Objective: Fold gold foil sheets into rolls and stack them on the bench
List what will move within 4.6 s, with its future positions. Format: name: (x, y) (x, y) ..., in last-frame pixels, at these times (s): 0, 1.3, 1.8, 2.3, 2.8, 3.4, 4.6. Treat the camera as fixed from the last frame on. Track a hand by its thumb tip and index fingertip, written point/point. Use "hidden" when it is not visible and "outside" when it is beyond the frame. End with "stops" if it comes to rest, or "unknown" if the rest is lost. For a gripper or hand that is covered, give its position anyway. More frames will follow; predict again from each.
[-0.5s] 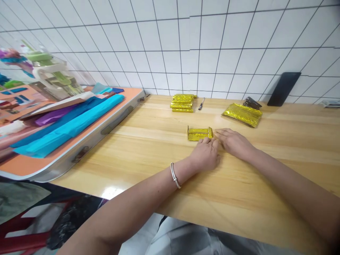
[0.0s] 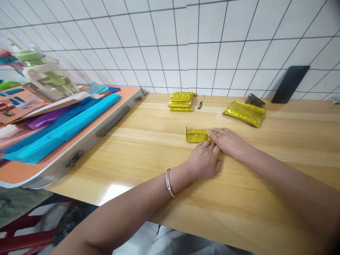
left hand: (221, 162)/(220, 148) (223, 161)/(220, 148) (223, 161)/(220, 149) (224, 161)/(222, 148) (213, 160)/(218, 151) (195, 147)/(196, 131) (189, 140)/(193, 139)
right hand: (215, 142)/(207, 131) (225, 138)/(211, 129) (219, 138)/(211, 128) (215, 136)/(208, 128) (212, 139)/(208, 131) stops

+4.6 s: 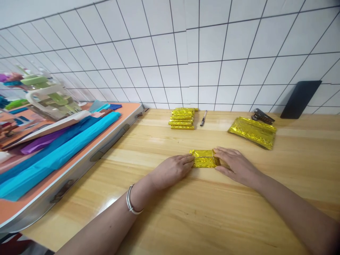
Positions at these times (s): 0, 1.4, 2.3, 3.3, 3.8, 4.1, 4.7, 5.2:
left hand: (191, 169)/(195, 167) (189, 166)/(193, 165) (189, 165)/(192, 168) (191, 162)/(192, 166) (191, 161)/(189, 165) (190, 161)/(189, 164) (190, 162)/(188, 163) (189, 162)/(193, 163)
right hand: (218, 167)/(214, 155) (221, 165)/(217, 165) (220, 166)/(217, 166) (220, 163)/(219, 167) (220, 163)/(219, 165) (219, 164)/(219, 165) (219, 164)/(220, 165) (218, 163)/(218, 162)

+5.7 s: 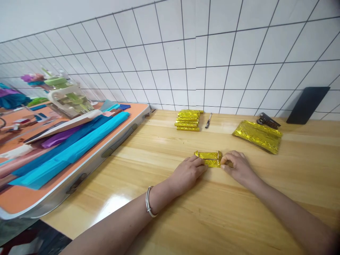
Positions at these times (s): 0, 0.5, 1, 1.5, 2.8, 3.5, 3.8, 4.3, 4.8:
left hand: (203, 171)/(210, 169) (204, 176)/(211, 170) (202, 175)/(209, 170) (198, 177)/(203, 174) (195, 167)/(200, 168) (194, 167)/(198, 167) (194, 167)/(199, 167) (193, 171)/(202, 164) (195, 170)/(202, 166)
right hand: (224, 165)/(223, 164) (225, 165)/(222, 164) (224, 175)/(213, 168) (234, 176)/(220, 171) (227, 167)/(222, 167) (227, 170)/(222, 169) (227, 169)/(221, 168) (228, 170)/(219, 164) (227, 171)/(221, 168)

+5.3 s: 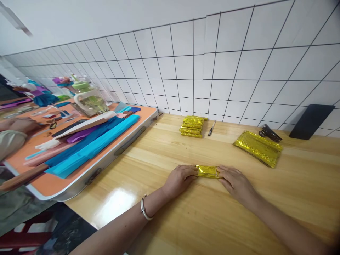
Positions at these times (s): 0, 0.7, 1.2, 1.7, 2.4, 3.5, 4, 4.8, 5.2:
left hand: (196, 177)/(199, 174) (196, 173)/(198, 173) (197, 168)/(196, 171) (197, 169)/(194, 168) (195, 172)/(195, 174) (192, 167)/(192, 165) (193, 166)/(193, 168) (192, 164)/(191, 169) (194, 168)/(193, 173)
right hand: (223, 179)/(219, 177) (224, 176)/(219, 174) (220, 168)/(220, 171) (221, 169)/(221, 168) (220, 169)/(221, 169) (225, 171)/(222, 169) (222, 170)/(220, 167) (219, 170)/(218, 172) (219, 168)/(222, 174)

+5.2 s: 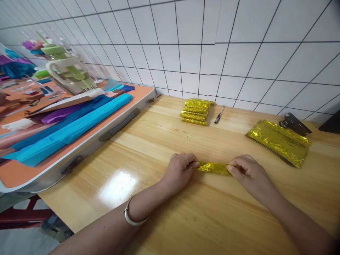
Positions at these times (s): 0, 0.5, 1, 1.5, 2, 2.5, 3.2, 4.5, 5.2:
folded gold foil sheet: (213, 168) (212, 167) (215, 170) (216, 168) (215, 169) (213, 170) (210, 167) (211, 166) (225, 168)
left hand: (197, 163)/(195, 169) (198, 163)/(194, 166) (203, 172)/(212, 170) (211, 183)/(215, 173) (220, 198)/(215, 178) (210, 200)/(215, 174) (200, 192)/(210, 173) (183, 176)/(194, 167) (221, 205)/(229, 170)
right hand: (231, 166)/(233, 173) (228, 166)/(232, 171) (227, 167)/(231, 170) (228, 166)/(231, 167) (224, 176)/(214, 167) (216, 192)/(213, 169) (214, 193)/(210, 171) (238, 190)/(227, 175) (239, 190)/(229, 174)

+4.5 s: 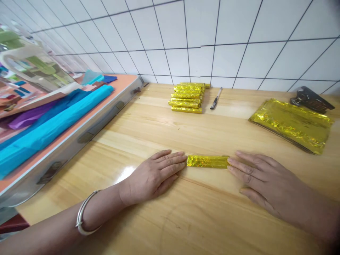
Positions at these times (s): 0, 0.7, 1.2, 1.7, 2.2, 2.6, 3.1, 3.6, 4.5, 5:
folded gold foil sheet: (208, 161) (225, 163) (219, 165) (216, 164) (206, 165) (204, 168) (206, 165) (214, 163) (215, 161) (212, 164)
left hand: (174, 176)/(187, 165) (221, 211)/(230, 165) (199, 200)/(208, 169) (201, 203)/(209, 169) (204, 209)/(209, 169) (192, 207)/(201, 172) (193, 196)/(201, 170) (201, 179)/(210, 163) (196, 165)/(197, 164) (190, 171)/(196, 168)
right hand: (243, 188)/(228, 171) (245, 188)/(231, 170) (247, 190)/(234, 172) (242, 194)/(228, 169) (217, 196)/(208, 163) (223, 196)/(212, 165) (230, 196)/(218, 165) (236, 179)/(222, 165) (241, 171)/(234, 170) (240, 176)/(233, 176)

